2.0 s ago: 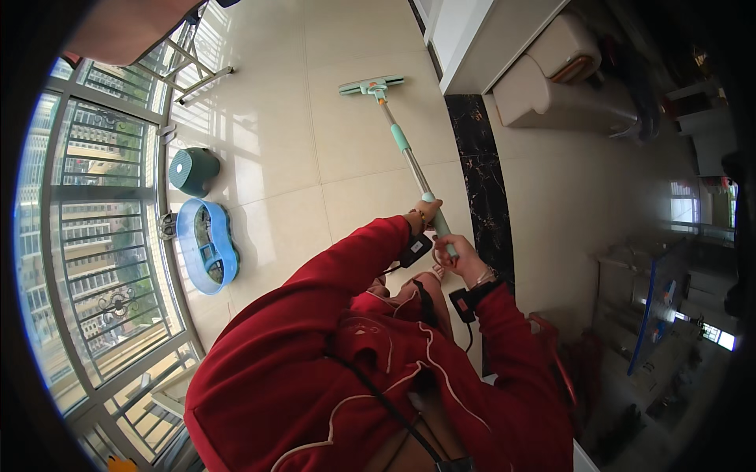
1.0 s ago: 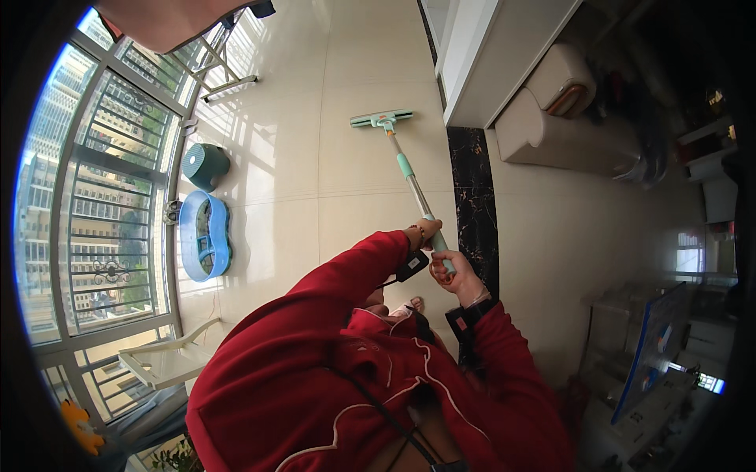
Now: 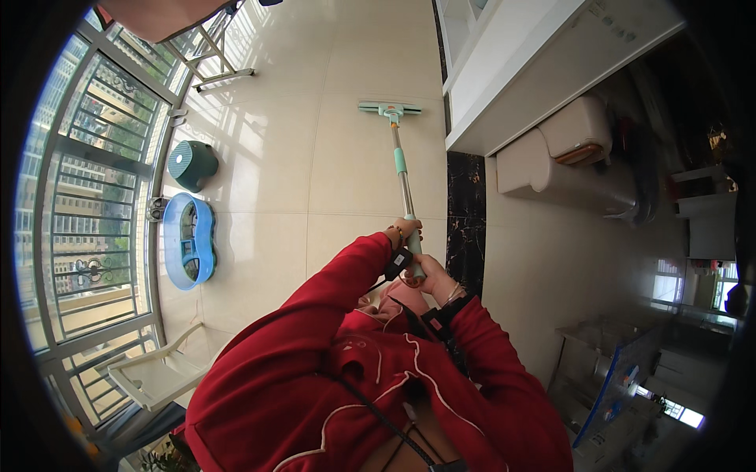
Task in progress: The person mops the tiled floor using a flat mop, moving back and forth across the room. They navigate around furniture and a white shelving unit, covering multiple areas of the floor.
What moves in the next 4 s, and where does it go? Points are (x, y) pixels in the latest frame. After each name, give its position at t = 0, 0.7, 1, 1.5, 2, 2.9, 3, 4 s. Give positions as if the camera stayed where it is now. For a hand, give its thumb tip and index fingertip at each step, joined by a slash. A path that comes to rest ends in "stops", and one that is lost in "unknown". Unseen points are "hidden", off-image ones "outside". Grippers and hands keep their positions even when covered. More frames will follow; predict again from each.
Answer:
mint green flat mop: (400, 165) (448, 206) (449, 210) (435, 207) (445, 156) (453, 151) (455, 156) (461, 182)
left hand: (421, 226)/(418, 226) (485, 279)/(480, 281) (489, 287)/(488, 288) (461, 283)/(460, 289) (458, 205)/(460, 210) (466, 197)/(463, 201) (469, 207)/(466, 211) (486, 241)/(482, 242)
right hand: (410, 257)/(410, 260) (489, 322)/(485, 318) (497, 330)/(493, 325) (469, 341)/(467, 333) (483, 254)/(475, 252) (479, 240)/(472, 240) (484, 253)/(476, 251) (499, 286)/(494, 286)

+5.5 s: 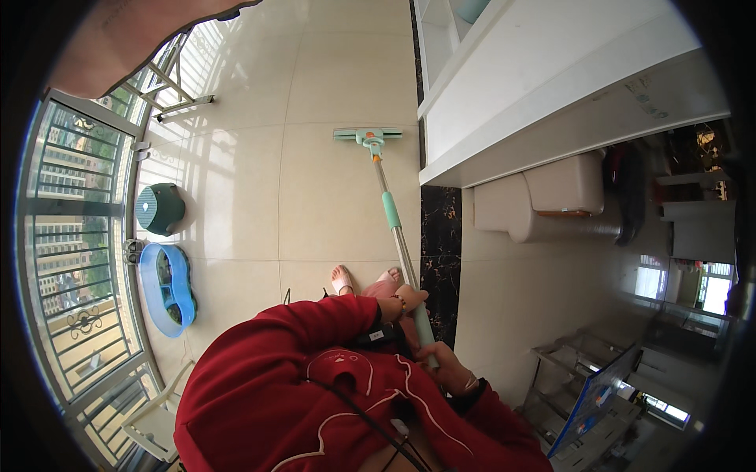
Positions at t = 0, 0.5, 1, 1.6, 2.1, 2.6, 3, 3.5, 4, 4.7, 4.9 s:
mint green flat mop: (392, 217) (408, 148) (423, 167) (402, 128) (380, 85) (416, 158) (424, 159) (412, 95) (427, 120) (421, 130) (411, 115)
left hand: (426, 294)/(418, 295) (430, 206)/(425, 209) (452, 236)/(448, 240) (446, 200)/(442, 205) (400, 140)/(396, 144) (452, 245)/(446, 251) (448, 240)/(444, 244) (429, 157)/(425, 160) (455, 195)/(451, 206) (450, 210)/(448, 212) (431, 186)/(429, 190)
right hand: (421, 362)/(423, 355) (433, 252)/(436, 254) (464, 291)/(469, 290) (459, 239)/(460, 240) (388, 162)/(388, 164) (458, 303)/(460, 289) (452, 308)/(461, 295) (432, 177)/(430, 179) (462, 240)/(464, 228) (460, 243)/(453, 240) (435, 217)/(429, 215)

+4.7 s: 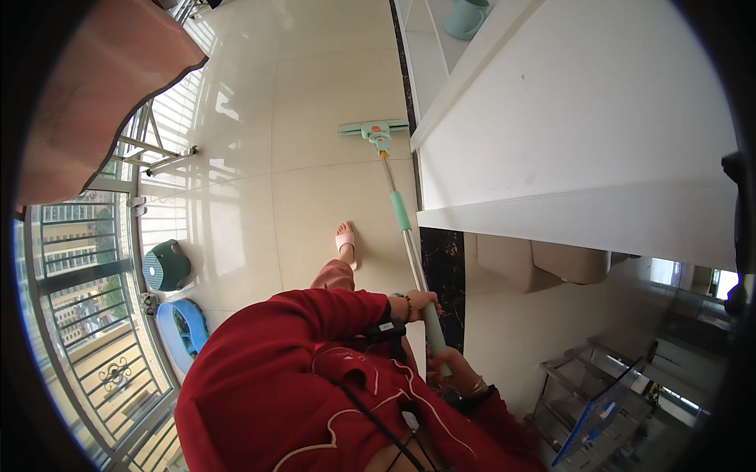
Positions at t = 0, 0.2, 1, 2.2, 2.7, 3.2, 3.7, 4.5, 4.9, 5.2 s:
mint green flat mop: (403, 218) (392, 193) (406, 236) (371, 154) (357, 152) (391, 256) (382, 232) (361, 209) (373, 239) (369, 219)
left hand: (438, 300)/(436, 300) (420, 268)/(418, 271) (445, 286)/(444, 288) (407, 219)/(405, 223) (393, 202)/(391, 207) (423, 291)/(422, 295) (419, 282)/(415, 284) (398, 241)/(395, 244) (424, 286)/(421, 290) (412, 286)/(408, 291)
right hand: (436, 364)/(431, 356) (416, 328)/(412, 322) (453, 369)/(453, 364) (404, 275)/(401, 265) (388, 262)/(385, 255) (431, 374)/(426, 368) (417, 354)/(414, 347) (390, 311)/(391, 306) (415, 344)/(413, 340) (402, 341)/(404, 335)

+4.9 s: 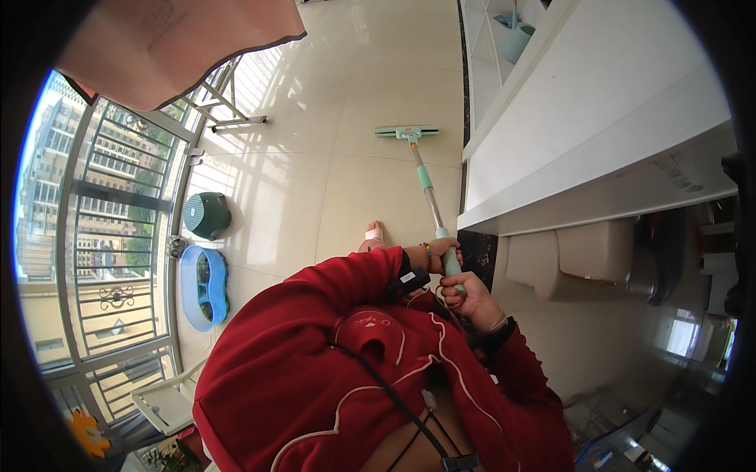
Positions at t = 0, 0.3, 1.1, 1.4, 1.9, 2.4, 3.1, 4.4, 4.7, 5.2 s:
mint green flat mop: (425, 183) (423, 173) (416, 108) (416, 93) (434, 61) (426, 47) (424, 30) (432, 7) (443, 38) (433, 9)
left hand: (459, 246)/(456, 249) (449, 247)/(444, 250) (450, 182)/(447, 188) (443, 151)/(443, 157) (468, 116)/(465, 122) (445, 93)/(442, 95) (451, 76)/(449, 80) (442, 40)/(441, 42) (466, 77)/(465, 81) (445, 39)/(442, 44)
right hand: (446, 281)/(444, 279) (432, 282)/(435, 279) (435, 189)/(434, 188) (430, 182)/(432, 171) (463, 110)/(464, 109) (433, 90)/(437, 93) (438, 58)/(441, 58) (438, 24)/(437, 27) (462, 36)/(460, 42) (440, 27)/(439, 29)

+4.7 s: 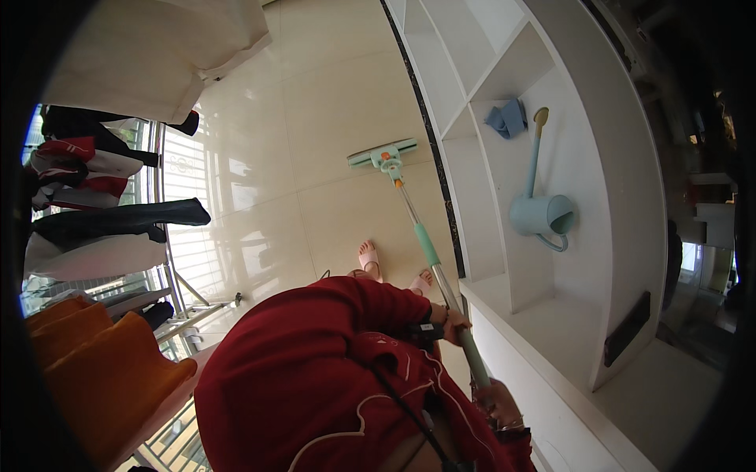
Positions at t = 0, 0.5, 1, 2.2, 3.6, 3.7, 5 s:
mint green flat mop: (429, 250) (394, 162) (438, 261) (417, 225) (389, 194) (386, 186) (380, 96)
left hand: (470, 325)/(469, 329) (424, 209)/(420, 216) (475, 333)/(474, 336) (468, 305)/(466, 307) (432, 251)/(430, 255) (427, 236)/(425, 241) (403, 144)/(405, 154)
right hand: (476, 391)/(472, 385) (429, 267)/(427, 270) (483, 394)/(480, 387) (474, 365)/(473, 356) (444, 315)/(441, 311) (438, 298)/(435, 296) (415, 181)/(415, 184)

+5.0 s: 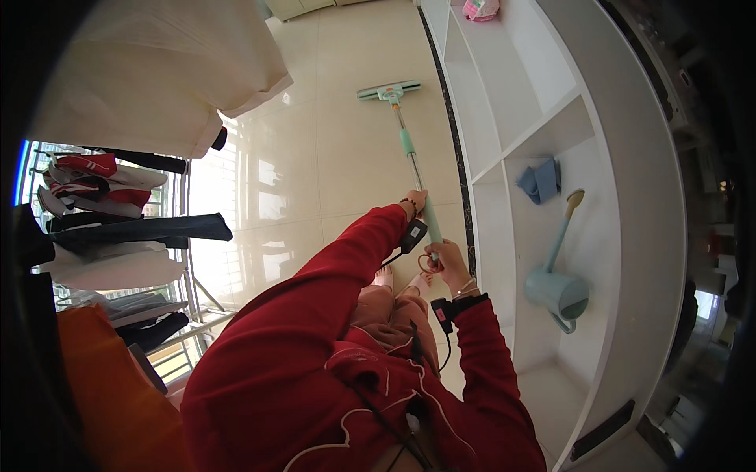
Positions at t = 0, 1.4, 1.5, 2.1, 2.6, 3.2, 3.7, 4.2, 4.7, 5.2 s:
mint green flat mop: (409, 147) (405, 103) (405, 102) (391, 21) (396, 34) (358, 0) (385, 24) outside outside outside
left hand: (429, 197)/(430, 207) (433, 154)/(432, 159) (434, 153)/(433, 157) (419, 62)/(418, 66) (428, 65)/(428, 70) (373, 23)/(376, 29) (415, 51)/(417, 54) (363, 19)/(364, 19) (311, 3)/(312, 3) outside
right hand: (433, 252)/(432, 254) (438, 190)/(441, 193) (440, 188)/(442, 191) (422, 60)/(423, 61) (438, 53)/(439, 58) (378, 18)/(379, 20) (423, 3)/(424, 10) outside outside outside

